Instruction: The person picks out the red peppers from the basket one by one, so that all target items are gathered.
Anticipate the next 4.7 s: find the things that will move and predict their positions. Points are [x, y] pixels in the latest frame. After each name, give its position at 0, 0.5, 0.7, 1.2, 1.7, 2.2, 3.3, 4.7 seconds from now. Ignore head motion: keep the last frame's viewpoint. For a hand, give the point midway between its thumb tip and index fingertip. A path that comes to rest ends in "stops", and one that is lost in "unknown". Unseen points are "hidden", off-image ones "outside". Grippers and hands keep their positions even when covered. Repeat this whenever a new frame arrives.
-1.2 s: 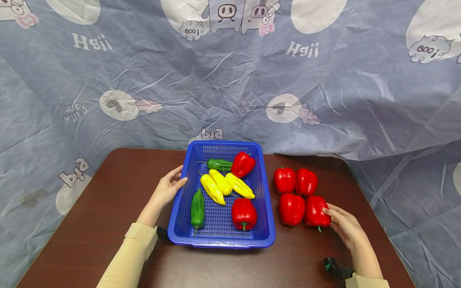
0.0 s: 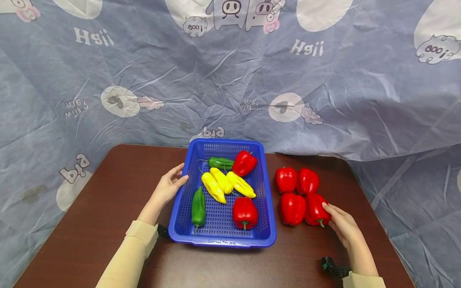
right hand: [331, 204] [331, 202] [333, 197] [325, 173] [293, 155] [260, 148] [239, 160] [245, 162]

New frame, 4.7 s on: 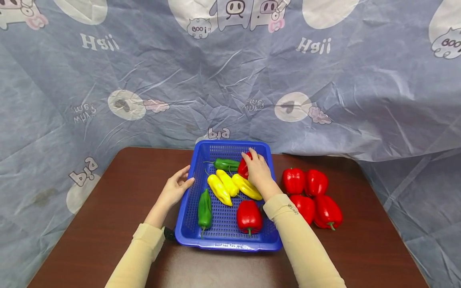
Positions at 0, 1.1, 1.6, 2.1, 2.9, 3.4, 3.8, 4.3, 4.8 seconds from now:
red bell pepper: [245, 165] [242, 169] [244, 164] [249, 161] [276, 159] [292, 164] [307, 171] [321, 189] [323, 217]
right hand: [251, 164] [251, 167] [252, 163] [258, 159] [284, 159] [301, 164] [317, 172] [331, 192] [331, 218]

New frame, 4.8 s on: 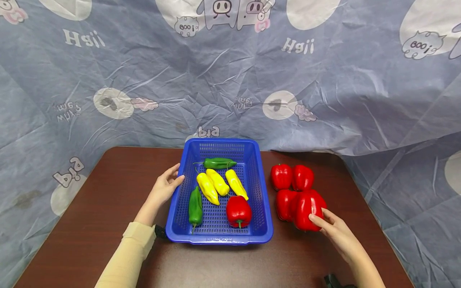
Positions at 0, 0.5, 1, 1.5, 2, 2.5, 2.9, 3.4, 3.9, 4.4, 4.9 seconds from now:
red bell pepper: [308, 210] [301, 225] [297, 229] [295, 234] [296, 232] [295, 233] [297, 234] [299, 234] stops
right hand: [316, 210] [310, 225] [306, 230] [304, 233] [305, 232] [303, 232] [307, 234] [311, 234] [309, 233] [311, 230] [315, 212]

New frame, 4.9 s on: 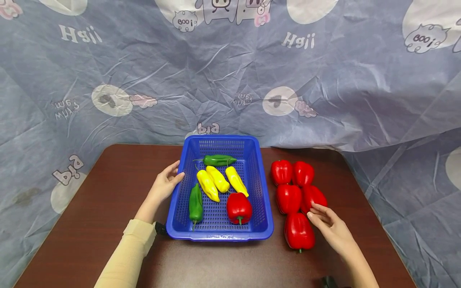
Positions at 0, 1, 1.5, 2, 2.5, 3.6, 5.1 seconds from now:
red bell pepper: [239, 208] [239, 208] [236, 206] [236, 204] [236, 204] [255, 188] [332, 229]
right hand: [316, 209] [253, 189] [238, 196] [239, 203] [239, 205] [264, 183] [347, 227]

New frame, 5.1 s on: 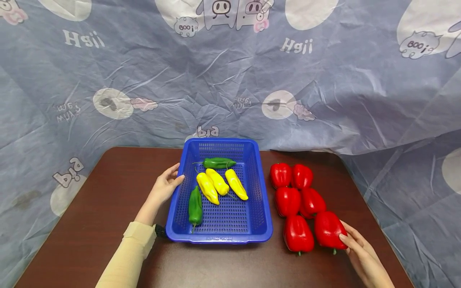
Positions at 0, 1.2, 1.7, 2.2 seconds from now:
red bell pepper: [331, 230] [324, 239] stops
right hand: [346, 229] [341, 237] [341, 233] [341, 220]

